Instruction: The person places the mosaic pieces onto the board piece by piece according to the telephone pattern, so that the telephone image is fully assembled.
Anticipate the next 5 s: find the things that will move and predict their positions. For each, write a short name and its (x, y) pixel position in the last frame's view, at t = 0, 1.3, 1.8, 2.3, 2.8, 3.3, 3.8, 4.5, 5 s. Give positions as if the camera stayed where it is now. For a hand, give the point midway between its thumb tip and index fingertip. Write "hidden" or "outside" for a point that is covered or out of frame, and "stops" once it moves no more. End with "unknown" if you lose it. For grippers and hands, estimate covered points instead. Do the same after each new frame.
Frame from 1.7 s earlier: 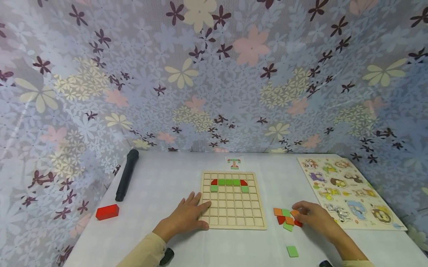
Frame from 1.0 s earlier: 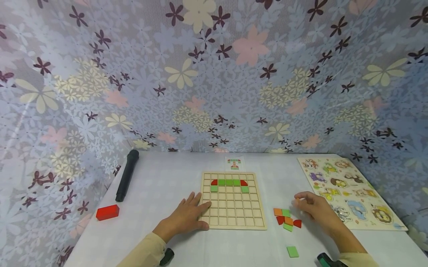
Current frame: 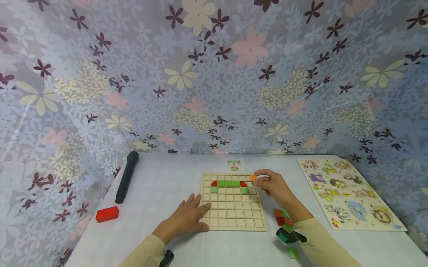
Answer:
orange square tile: (253, 178) (231, 189) stops
orange square tile: (288, 222) (288, 222) (288, 222) (288, 222) (288, 222) (289, 221) (288, 218) (273, 186) (251, 181)
right hand: (258, 177) (236, 188) (237, 187) (279, 190) (283, 205) (288, 220) (287, 211) (277, 185) (256, 180)

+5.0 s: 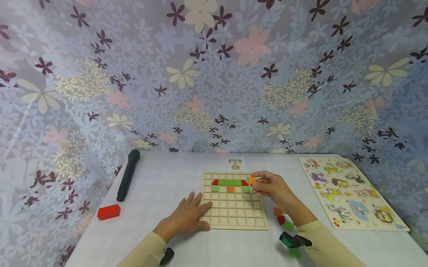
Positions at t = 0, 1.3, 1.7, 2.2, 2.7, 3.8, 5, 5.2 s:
orange square tile: (252, 180) (231, 195) stops
orange square tile: (278, 212) (278, 212) (278, 212) (278, 212) (278, 212) (277, 203) (237, 190) (233, 199)
right hand: (257, 179) (236, 196) (236, 196) (263, 187) (278, 204) (276, 201) (244, 189) (238, 197)

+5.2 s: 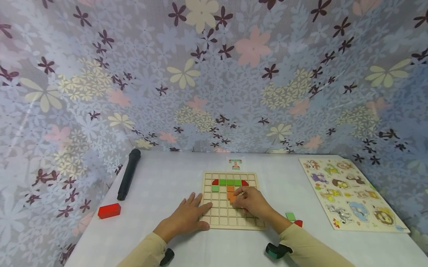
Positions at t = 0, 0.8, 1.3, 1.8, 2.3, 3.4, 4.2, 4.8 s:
red quarter-circle tile: (281, 221) (281, 221) (281, 221) (281, 221) (281, 221) (281, 208) (264, 193) (247, 193)
right hand: (238, 197) (243, 196) (288, 192) (293, 208) (292, 211) (280, 206) (266, 191) (248, 192)

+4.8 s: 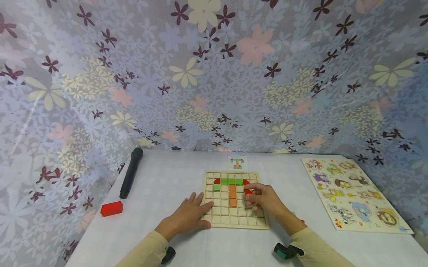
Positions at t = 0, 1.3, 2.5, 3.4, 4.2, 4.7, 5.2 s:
red quarter-circle tile: (248, 192) (241, 203) stops
red quarter-circle tile: hidden hidden (301, 221) (262, 182) (229, 184) (224, 198) (225, 203)
right hand: (250, 191) (272, 195) (302, 221) (263, 181) (233, 182) (228, 198) (230, 202)

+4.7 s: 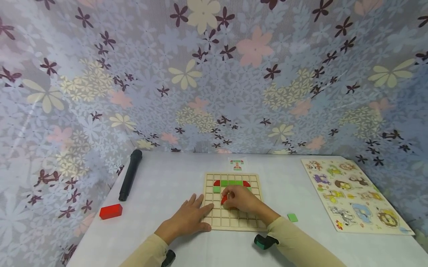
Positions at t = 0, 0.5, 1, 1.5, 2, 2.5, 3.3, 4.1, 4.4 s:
green square tile: (292, 217) (292, 217) (292, 217) (292, 217) (292, 217) (295, 213) (263, 193) (226, 211) (225, 213)
right hand: (228, 200) (230, 204) (256, 185) (296, 201) (295, 213) (293, 211) (267, 193) (231, 211) (231, 212)

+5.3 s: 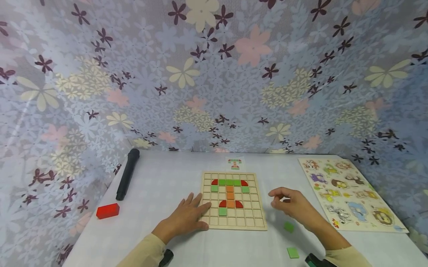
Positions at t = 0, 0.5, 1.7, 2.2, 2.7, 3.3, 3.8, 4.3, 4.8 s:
green square tile: (289, 227) (289, 227) (291, 226) (287, 205) (267, 190) (243, 194) (232, 210) stops
right hand: (273, 197) (299, 214) (292, 225) (289, 201) (271, 188) (249, 194) (237, 210) (238, 212) (272, 204)

